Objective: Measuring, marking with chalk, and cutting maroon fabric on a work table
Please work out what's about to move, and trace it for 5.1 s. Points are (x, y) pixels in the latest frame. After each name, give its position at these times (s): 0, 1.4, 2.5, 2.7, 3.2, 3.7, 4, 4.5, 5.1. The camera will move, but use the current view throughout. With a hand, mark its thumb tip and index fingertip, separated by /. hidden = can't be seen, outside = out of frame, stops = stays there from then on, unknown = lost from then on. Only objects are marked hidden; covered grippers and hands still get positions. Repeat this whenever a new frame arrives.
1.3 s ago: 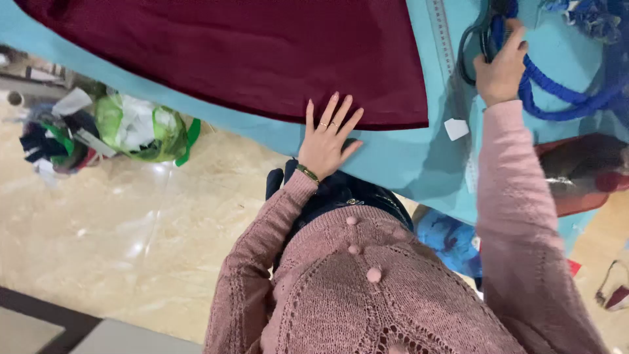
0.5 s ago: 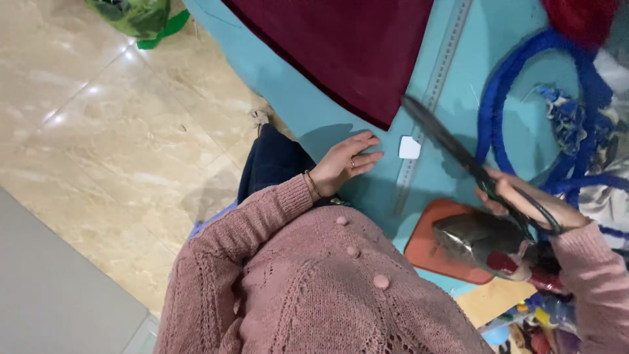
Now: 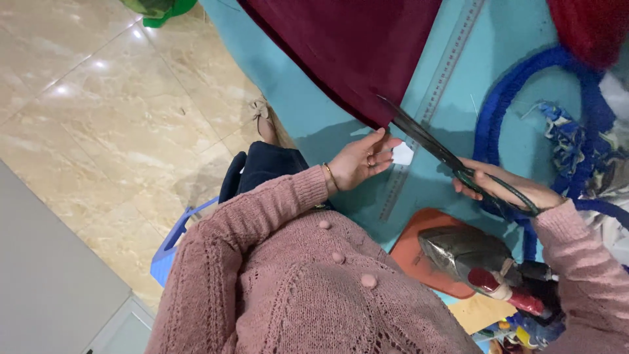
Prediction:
large black tailor's scissors: (457, 165) (442, 151) (400, 127) (392, 122) (377, 112) (367, 100) (338, 79) (338, 70) (320, 58)
maroon velvet garment: (349, 44) (347, 46) (349, 42) (352, 42) (351, 38) (349, 30) (350, 24) (350, 9) (347, 0)
left hand: (383, 129)/(398, 142) (379, 124)/(378, 137) (379, 126)/(380, 143) (382, 129)/(382, 137) (379, 133)/(381, 139) (379, 132)/(380, 141) (380, 135)/(380, 143) (381, 138)/(381, 149) (382, 143)/(382, 153)
right hand: (480, 178)/(447, 182) (454, 167)/(438, 145) (408, 142)/(390, 143) (405, 132)/(396, 139) (383, 120)/(385, 135) (373, 107)/(374, 122) (338, 91)/(363, 84) (341, 76)/(357, 76) (320, 59)/(339, 71)

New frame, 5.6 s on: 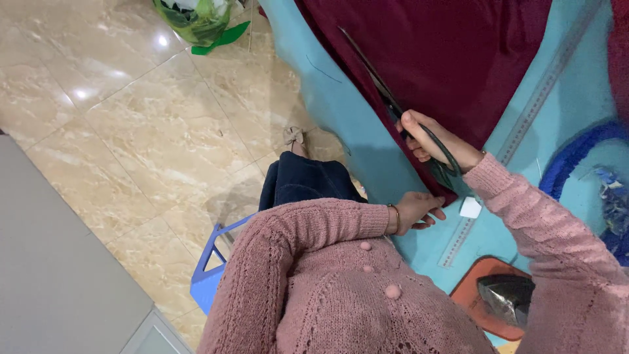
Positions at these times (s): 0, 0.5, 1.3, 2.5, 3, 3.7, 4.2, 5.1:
large black tailor's scissors: (393, 106) (377, 86) (362, 66) (341, 32) (335, 26) (317, 1) outside outside
maroon velvet garment: (432, 69) (429, 48) (416, 32) outside outside outside outside outside
left hand: (445, 201)/(442, 209) (423, 198)/(421, 203) (353, 109)/(351, 68) (318, 105)/(337, 81) (309, 76)/(331, 60) outside outside outside
right hand: (402, 111)/(397, 132) (383, 89)/(381, 114) (370, 68)/(363, 91) (346, 29)/(352, 52) (336, 18)/(339, 43) outside/(318, 25) outside outside

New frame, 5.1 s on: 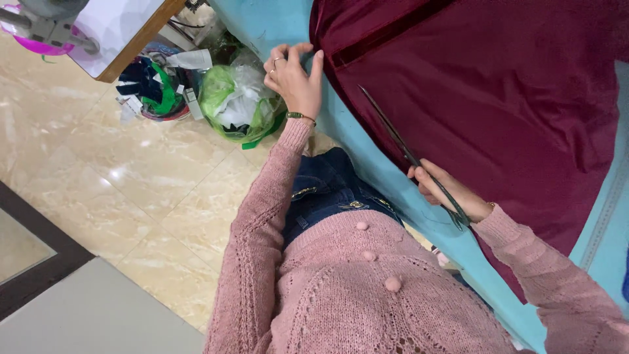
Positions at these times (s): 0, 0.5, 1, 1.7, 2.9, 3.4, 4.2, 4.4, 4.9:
large black tailor's scissors: (412, 158) (410, 157) (410, 156) (409, 156) (400, 144) (401, 145) (399, 145) (399, 145) (396, 139)
maroon velvet garment: (477, 113) (476, 111) (476, 109) (475, 109) (473, 104) (472, 103) (465, 95) stops
left hand: (320, 52)/(311, 50) (323, 43)/(319, 43) (330, 56)/(311, 43) (325, 58)/(308, 33) (351, 123)/(348, 89) (304, 58)/(302, 42) (326, 19)/(312, 16) (319, 12)/(310, 15) (315, 32)/(303, 20)
right hand: (416, 169)/(409, 180) (415, 170)/(408, 178) (414, 168)/(407, 177) (414, 169)/(407, 178) (407, 156)/(399, 154) (406, 156)/(399, 168) (402, 157)/(395, 168) (402, 157)/(394, 167) (401, 152)/(391, 161)

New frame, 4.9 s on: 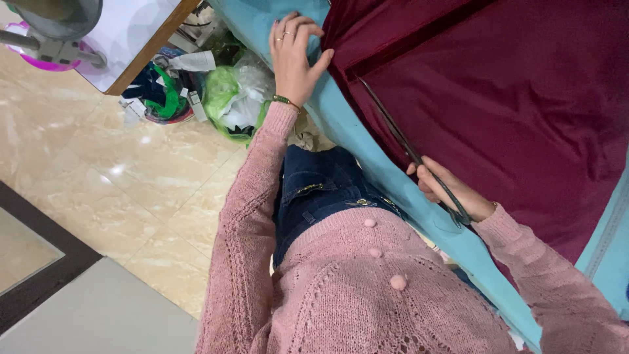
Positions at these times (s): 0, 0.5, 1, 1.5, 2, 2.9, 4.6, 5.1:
large black tailor's scissors: (413, 154) (408, 147) (405, 150) (406, 156) (525, 207) outside outside outside
maroon velvet garment: (488, 113) (491, 110) (489, 111) (488, 112) (496, 119) (543, 144) (625, 153) outside
left hand: (332, 48)/(320, 36) (347, 66)/(336, 63) (347, 66)/(337, 62) (348, 65)/(337, 61) (345, 52)/(319, 28) (447, 126)/(453, 123) (401, 110)/(411, 109) outside
right hand: (419, 168)/(407, 175) (413, 158)/(402, 169) (411, 157)/(413, 178) (408, 165)/(418, 187) (517, 207)/(517, 211) (610, 225)/outside unknown

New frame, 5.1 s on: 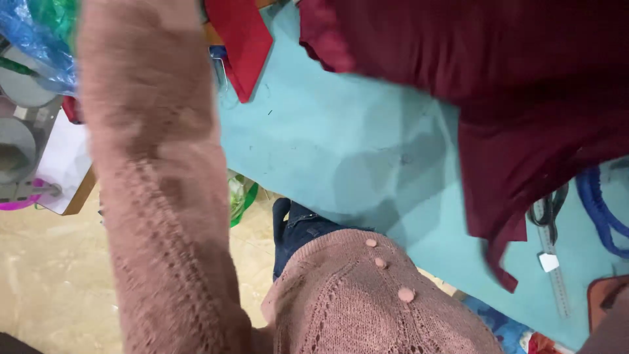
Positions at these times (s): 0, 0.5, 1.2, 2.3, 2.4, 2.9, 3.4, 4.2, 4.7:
maroon velvet garment: (491, 79) (368, 130) (369, 146) (371, 144) (372, 141) (381, 131) (373, 132) (379, 145) (381, 153)
left hand: (218, 81)/(210, 70) (153, 93)/(153, 91) (162, 123)/(165, 112) (257, 58)/(252, 54) (250, 44)/(247, 39) (275, 61)/(266, 36) (340, 185)/(350, 179) (444, 251)/(451, 225) (415, 191)/(418, 189)

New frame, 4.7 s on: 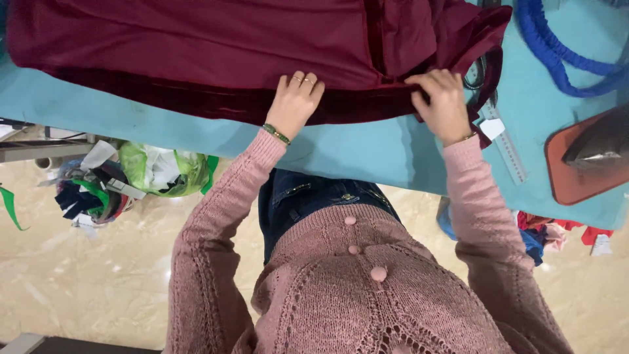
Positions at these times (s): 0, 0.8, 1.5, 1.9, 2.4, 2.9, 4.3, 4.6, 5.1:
maroon velvet garment: (255, 54) (265, 52) (267, 49) (271, 49) (279, 48) (274, 55) (281, 57) (281, 60) (284, 63)
left hand: (316, 89)/(319, 86) (362, 109)/(367, 93) (377, 102)/(378, 96) (368, 109)/(377, 95) (354, 103)/(362, 93) (316, 98)/(323, 81) (230, 122)/(228, 100) (383, 133)/(388, 109) (382, 115)/(390, 106)
right hand: (414, 94)/(408, 82) (446, 73)/(472, 51) (469, 68)/(490, 57) (499, 44)/(509, 41) (454, 82)/(457, 68) (417, 91)/(401, 69) (425, 91)/(430, 85) (441, 40)/(453, 45) (444, 47)/(451, 45)

